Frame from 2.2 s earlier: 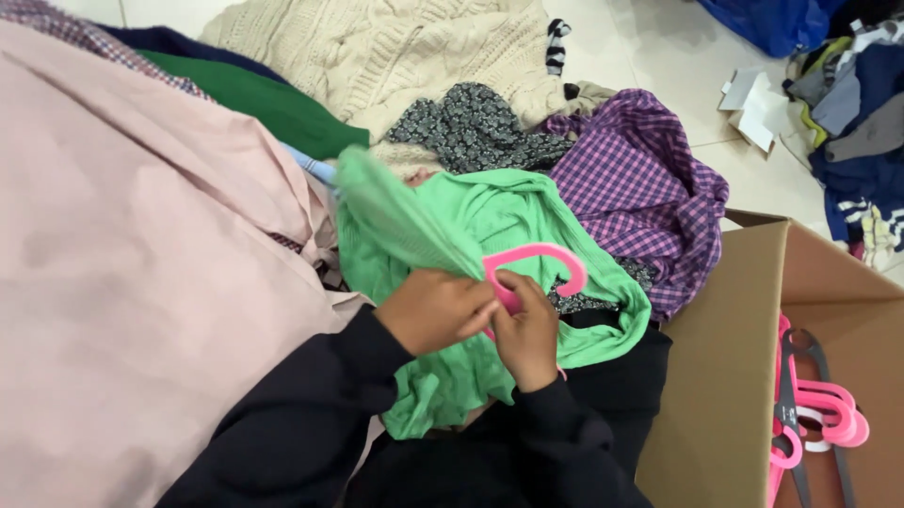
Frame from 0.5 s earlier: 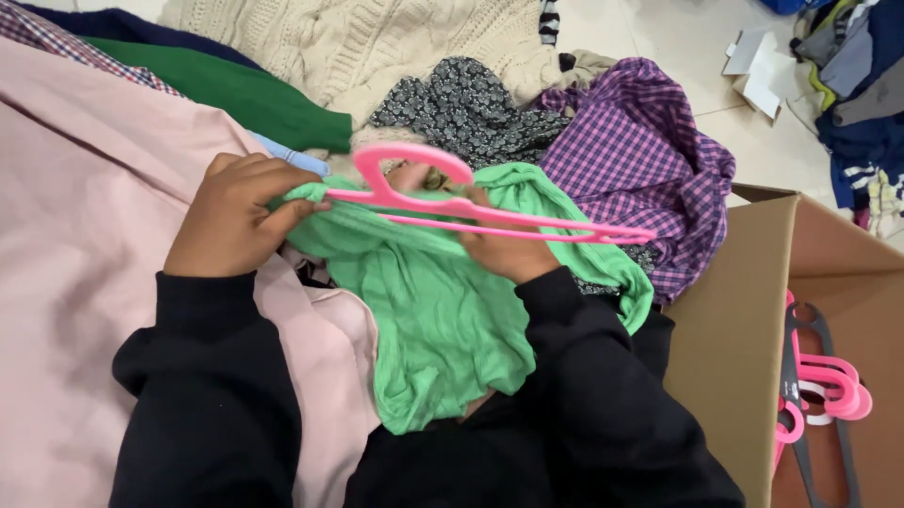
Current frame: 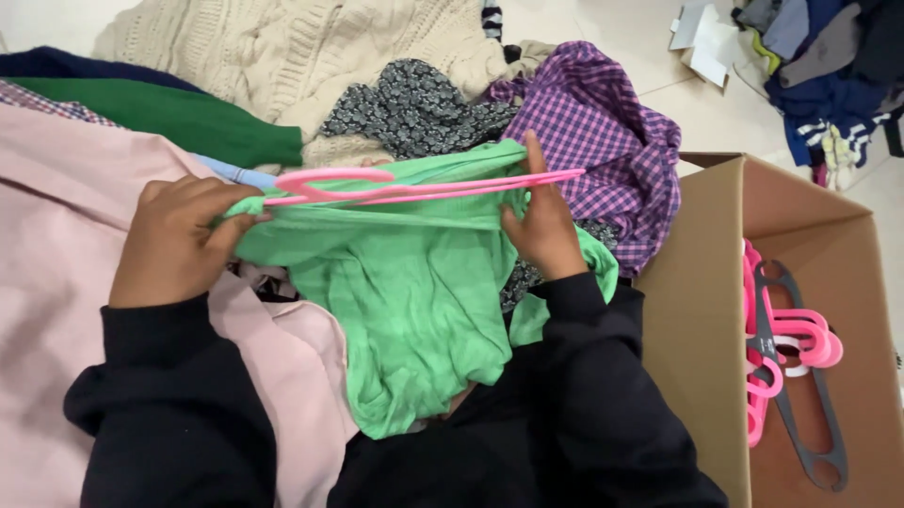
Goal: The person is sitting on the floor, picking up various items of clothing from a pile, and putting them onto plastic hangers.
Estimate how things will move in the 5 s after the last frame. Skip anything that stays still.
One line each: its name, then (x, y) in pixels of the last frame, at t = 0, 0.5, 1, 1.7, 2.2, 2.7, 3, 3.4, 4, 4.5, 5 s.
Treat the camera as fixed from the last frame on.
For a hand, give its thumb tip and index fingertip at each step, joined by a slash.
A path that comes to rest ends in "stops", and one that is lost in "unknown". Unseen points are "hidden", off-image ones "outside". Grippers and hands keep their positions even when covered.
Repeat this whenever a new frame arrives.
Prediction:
light green long-sleeved top: (410, 282) (424, 286) (412, 283) (406, 274) (397, 260) (407, 291) (407, 295) (419, 300) (418, 259) (431, 294) (422, 297)
small pink plastic hanger: (353, 196) (373, 205) (387, 194) (363, 175) (307, 144) (362, 169) (408, 161) (422, 167) (523, 94) (432, 148) (395, 131)
left hand: (249, 216)/(260, 198) (271, 224)/(272, 208) (282, 217)/(292, 191) (225, 211)/(260, 170) (195, 173)/(182, 127) (239, 205)/(214, 137) (146, 173)/(152, 147) (262, 200)/(243, 133) (55, 202)/(7, 158) (226, 164)/(211, 139) (170, 173)/(176, 119)
right hand: (503, 212)/(528, 132) (546, 214)/(556, 131) (524, 186)/(532, 126) (579, 164)/(579, 131) (506, 154)/(501, 71) (494, 173)/(492, 169) (533, 162)/(548, 153) (544, 161)/(561, 154) (618, 105)/(644, 150) (577, 153)/(564, 140) (567, 149)/(577, 131)

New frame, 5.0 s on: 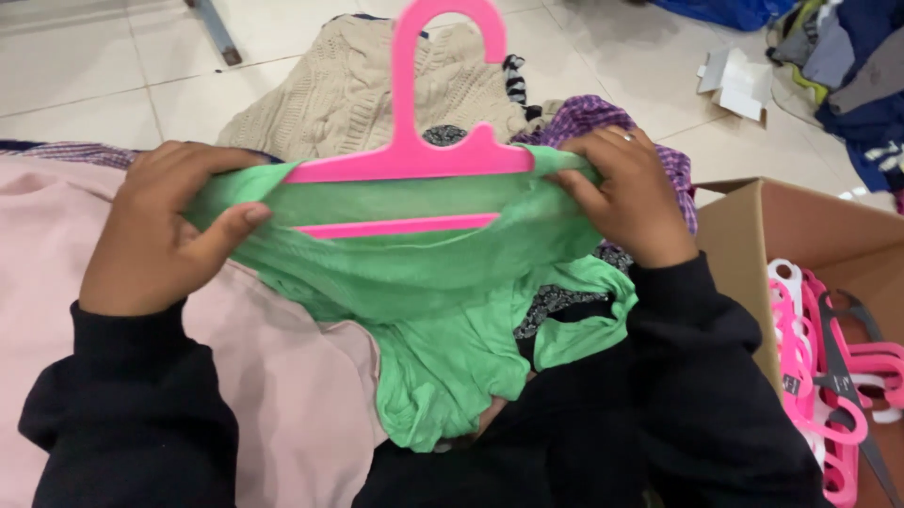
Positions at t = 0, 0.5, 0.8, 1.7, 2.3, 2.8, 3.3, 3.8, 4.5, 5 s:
light green long-sleeved top: (431, 296) (426, 310) (427, 305) (431, 287) (392, 240) (404, 233) (410, 259) (395, 256) (394, 247) (402, 248)
small pink plastic hanger: (407, 169) (394, 199) (375, 194) (420, 172) (380, 123) (378, 131) stops
left hand: (255, 200)/(261, 167) (305, 220)/(303, 200) (275, 216)/(271, 200) (296, 235)/(292, 230) (255, 159)/(244, 163) (259, 181)/(214, 155) (308, 269)/(292, 282) (234, 268)/(214, 251) (156, 255)/(128, 219) (394, 413)/(412, 398)
right hand: (553, 177)/(562, 162) (523, 198)/(525, 179) (531, 191)/(534, 178) (563, 156)/(553, 168) (485, 107)/(489, 122) (506, 145)/(519, 132) (432, 348)/(428, 335) (446, 336)/(442, 322) (441, 342)/(438, 330) (509, 357)/(498, 355)

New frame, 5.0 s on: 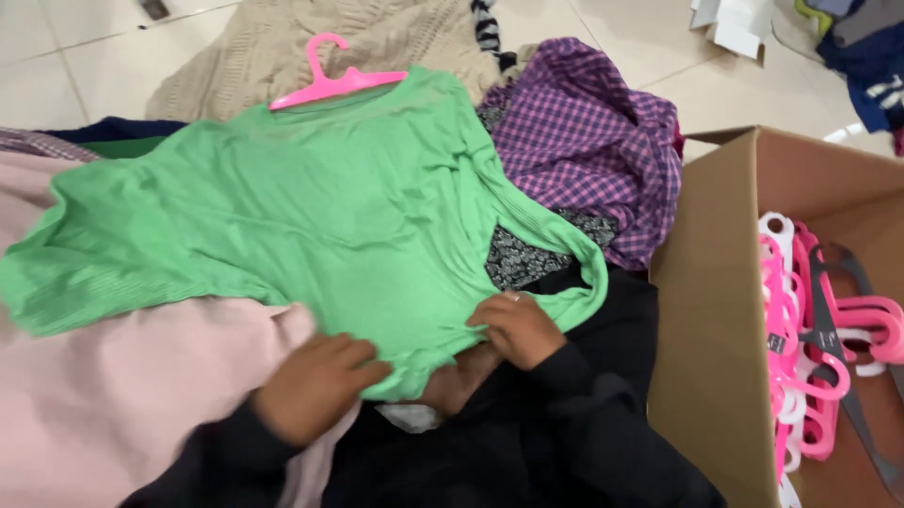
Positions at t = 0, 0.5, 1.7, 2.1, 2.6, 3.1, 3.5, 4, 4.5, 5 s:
light green long-sleeved top: (360, 219) (345, 223) (377, 268) (363, 246) (332, 234) outside outside outside outside outside
small pink plastic hanger: (331, 89) (331, 89) (348, 116) (362, 75) (242, 42) outside outside outside stops
left hand: (361, 394)/(380, 378) (442, 383)/(446, 350) (298, 172)/(294, 144) (220, 141)/(191, 136) (57, 310)/(74, 313) outside outside outside outside outside
right hand: (483, 328)/(471, 326) (549, 255)/(563, 232) (434, 138)/(439, 109) (469, 105)/(461, 86) (393, 41)/(373, 17) outside outside outside outside outside

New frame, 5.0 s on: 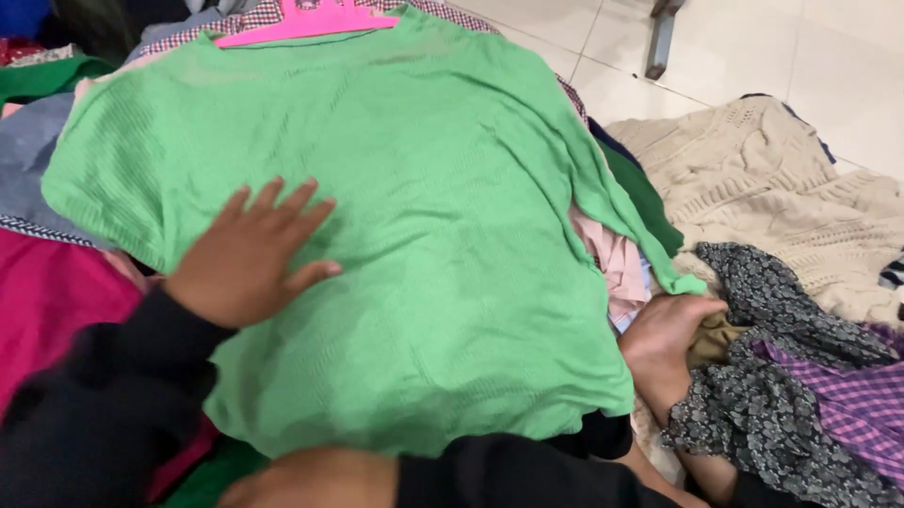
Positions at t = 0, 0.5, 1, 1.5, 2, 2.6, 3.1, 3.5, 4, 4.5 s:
light green long-sleeved top: (395, 233) (385, 228) (374, 220) stops
left hand: (333, 271)/(331, 198) (339, 127)/(297, 77) (316, 119)/(272, 73) (324, 114)/(280, 62) (343, 112)/(306, 50) (392, 142)/(368, 93) (390, 142)/(366, 96) (406, 202)/(393, 158) (441, 193)/(430, 146) (674, 335)/(696, 296)
right hand: outside (418, 148)/(425, 106) (403, 108)/(435, 69) (357, 83)/(378, 33) (385, 104)/(412, 50) (389, 122)/(418, 85) (410, 162)/(421, 130) (396, 221)/(413, 167) (451, 233)/(467, 183) (723, 358)/(766, 337)

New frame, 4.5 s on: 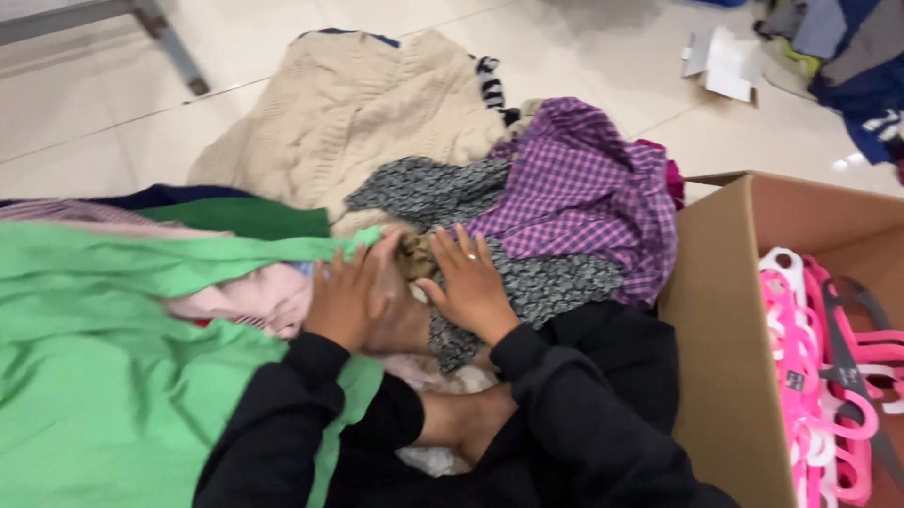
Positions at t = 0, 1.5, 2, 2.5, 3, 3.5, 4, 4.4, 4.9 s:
beige cable-knit cardigan: (360, 120) (360, 120) (360, 120) (362, 146) (378, 144) (376, 151) (413, 273) (415, 260) (415, 246)
left hand: (391, 293)/(373, 252) (319, 320)/(330, 252) (276, 345)/(273, 320) (302, 328)/(293, 294) (341, 247)/(343, 234) (323, 281)/(317, 263) (396, 489)/(411, 465) (421, 361)/(407, 319) (514, 337)/(522, 290)
right hand: (417, 286)/(430, 240) (465, 263)/(468, 227) (347, 286)/(317, 246) (476, 187)/(474, 172) (464, 260)/(450, 220) (517, 234)/(499, 201) (533, 409)/(512, 387) (454, 334)/(456, 297) (526, 321)/(526, 283)

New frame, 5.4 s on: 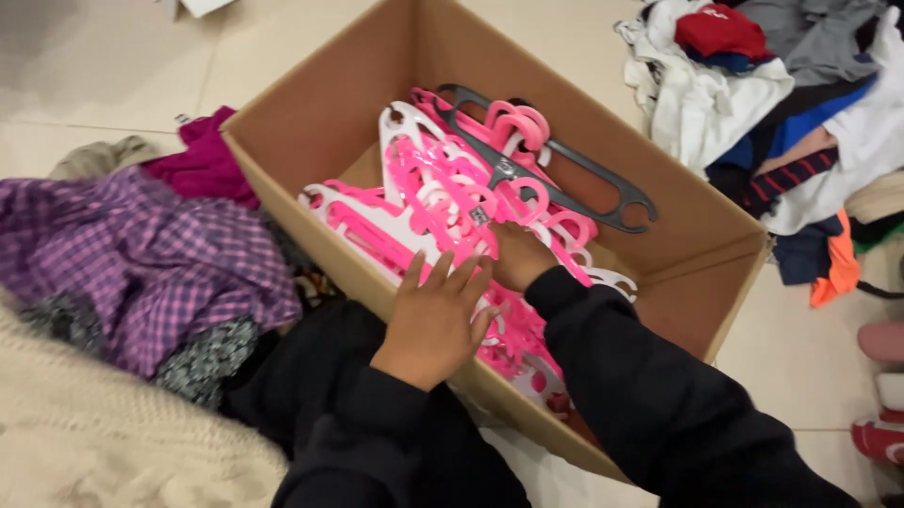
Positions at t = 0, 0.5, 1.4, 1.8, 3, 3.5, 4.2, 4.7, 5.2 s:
beige cable-knit cardigan: (99, 437) (99, 437) (99, 437) (99, 437) (99, 437) (132, 468) outside outside outside
wide pink hanger with black label: (480, 226) (470, 235) (435, 201) (433, 190) outside outside outside outside (204, 498)
left hand: (489, 306)/(483, 276) (488, 315)/(478, 298) (421, 222)/(428, 213) (416, 223)/(422, 205) outside outside outside outside outside
right hand: (476, 254)/(487, 225) (483, 258)/(496, 218) (480, 221)/(503, 154) (471, 219)/(483, 201) (131, 484)/(82, 471) outside/(154, 499) outside outside (228, 484)/(195, 459)

